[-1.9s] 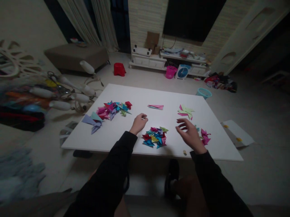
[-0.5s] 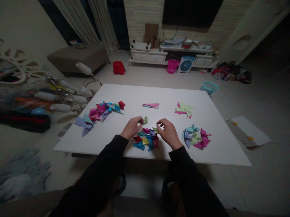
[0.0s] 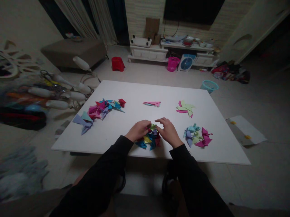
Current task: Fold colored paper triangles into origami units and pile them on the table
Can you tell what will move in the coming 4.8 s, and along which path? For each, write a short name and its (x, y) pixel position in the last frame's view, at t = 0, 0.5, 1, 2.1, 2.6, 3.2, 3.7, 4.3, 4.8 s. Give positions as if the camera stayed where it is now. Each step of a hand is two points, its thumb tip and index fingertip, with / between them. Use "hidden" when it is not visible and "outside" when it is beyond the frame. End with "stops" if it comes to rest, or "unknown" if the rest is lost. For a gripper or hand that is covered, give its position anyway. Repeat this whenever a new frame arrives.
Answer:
small green origami piece: (153, 127) (157, 130) (161, 135) (155, 136) (153, 137) stops
light blue paper airplane: (86, 117) (86, 117) (86, 117) (86, 117) (86, 117) (85, 117) (111, 96) (161, 110) (165, 116)
left hand: (147, 129)/(149, 130) (150, 131)/(153, 131) (145, 124)/(150, 121) (144, 124)/(149, 119) (127, 118)/(125, 114) (107, 123)/(96, 121) (121, 112)/(114, 103) (149, 118)/(148, 115) (153, 122)/(152, 121)
right hand: (157, 126)/(154, 122) (157, 129)/(156, 130) (167, 134)/(167, 134) (163, 136)/(162, 136) (161, 134)/(163, 133) (160, 133)/(162, 133) (159, 129)/(159, 128) (158, 118)/(157, 119) (164, 117)/(165, 121)

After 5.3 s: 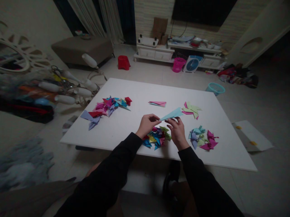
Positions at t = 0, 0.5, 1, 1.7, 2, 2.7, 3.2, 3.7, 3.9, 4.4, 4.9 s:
light blue paper airplane: (174, 114) (173, 115) (173, 114) (173, 113) (171, 112) (172, 113) (174, 112) (174, 111) (174, 112) (168, 117) (158, 122)
left hand: (162, 122)/(160, 121) (164, 123)/(161, 122) (165, 123)/(162, 122) (164, 121)/(162, 121) (164, 121)/(162, 119) (165, 123)/(164, 120) (167, 127)/(164, 123) (167, 126)/(166, 123) (167, 127)/(166, 123) (155, 123)/(154, 120) (153, 125)/(151, 120)
right hand: (169, 119)/(172, 117) (169, 118)/(172, 118) (169, 118)/(172, 118) (170, 118)/(173, 118) (169, 118)/(173, 117) (168, 119)/(171, 119) (168, 119)/(170, 119) (168, 118)/(172, 116) (168, 119)/(170, 118) (171, 117)/(174, 119) (160, 125)/(158, 123)

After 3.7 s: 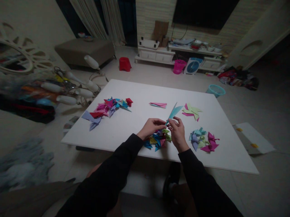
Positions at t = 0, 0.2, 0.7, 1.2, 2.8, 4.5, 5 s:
light blue paper airplane: (174, 112) (175, 114) (169, 119) (161, 123) (160, 104) stops
red paper airplane: (97, 115) (97, 115) (97, 115) (97, 115) (97, 115) hidden (158, 126)
left hand: (168, 127)/(166, 124) (168, 129)/(167, 125) (156, 124)/(155, 121) (154, 126)/(152, 121) (135, 111)/(136, 108) unknown
right hand: (169, 119)/(173, 118) (168, 120)/(171, 119) (172, 118)/(174, 120) (161, 126)/(159, 125) (119, 111)/(118, 107) unknown

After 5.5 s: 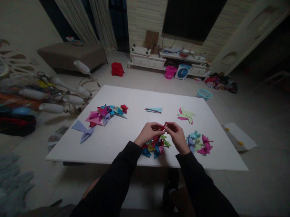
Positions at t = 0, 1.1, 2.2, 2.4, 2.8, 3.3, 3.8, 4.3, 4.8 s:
red paper airplane: (159, 131) (159, 137) (158, 136) (158, 137) (157, 128) (160, 125) (161, 123) (167, 127) (163, 112)
left hand: (166, 134)/(165, 128) (163, 134)/(163, 129) (162, 130)/(162, 130) (161, 130)/(162, 132) (156, 123)/(152, 123) (147, 117)/(143, 118) (147, 118)/(144, 119) (154, 130)/(157, 129) (151, 111)/(152, 111)
right hand: (165, 127)/(165, 124) (163, 128)/(163, 130) (161, 129)/(161, 128) (160, 130)/(160, 130) (157, 134)/(158, 133) (165, 127)/(166, 130) (168, 125)/(170, 124) (169, 126)/(173, 124) (164, 132)/(164, 131)

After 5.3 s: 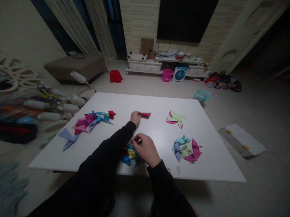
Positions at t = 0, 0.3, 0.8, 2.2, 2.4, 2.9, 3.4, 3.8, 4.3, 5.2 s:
small red origami piece: (111, 116) (111, 116) (111, 116) (111, 116) (112, 117) (122, 124) (140, 135) (138, 133) (139, 138) (154, 144)
left hand: (140, 116)/(141, 114) (132, 119)/(134, 116) (109, 121)/(109, 119) (114, 128)/(117, 124) (114, 123)/(115, 121) (123, 124)/(126, 123) (133, 141)/(132, 145) (130, 137)/(132, 138) (132, 139)/(134, 141) (131, 136)/(135, 135)
right hand: (133, 141)/(133, 142) (131, 143)/(130, 144) (129, 144)/(128, 146) (135, 142)/(134, 144) (135, 141)/(134, 144) (136, 139)/(135, 141) (144, 132)/(144, 130) (135, 136)/(133, 132) (138, 139)/(137, 139) (155, 144)/(155, 144)

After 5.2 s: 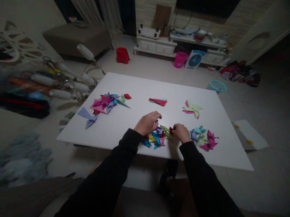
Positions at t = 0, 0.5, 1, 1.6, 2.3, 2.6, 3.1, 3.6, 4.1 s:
lavender origami crane: (91, 122) (91, 122) (91, 122) (94, 120) (149, 122) (156, 125) (158, 123) stops
left hand: (157, 121)/(161, 120) (156, 121)/(161, 120) (133, 114)/(133, 111) (103, 118)/(94, 118) (147, 121)/(149, 120) (154, 123)/(157, 123) (157, 122)/(159, 119) (160, 120)/(159, 115) (159, 121)/(160, 118)
right hand: (174, 131)/(173, 131) (173, 130)/(171, 130) (171, 129)/(171, 129) (167, 126)/(168, 126) (168, 122)/(167, 124) (162, 120)/(161, 120) (162, 122)/(161, 122) (164, 118)/(164, 120) (163, 118)/(163, 120)

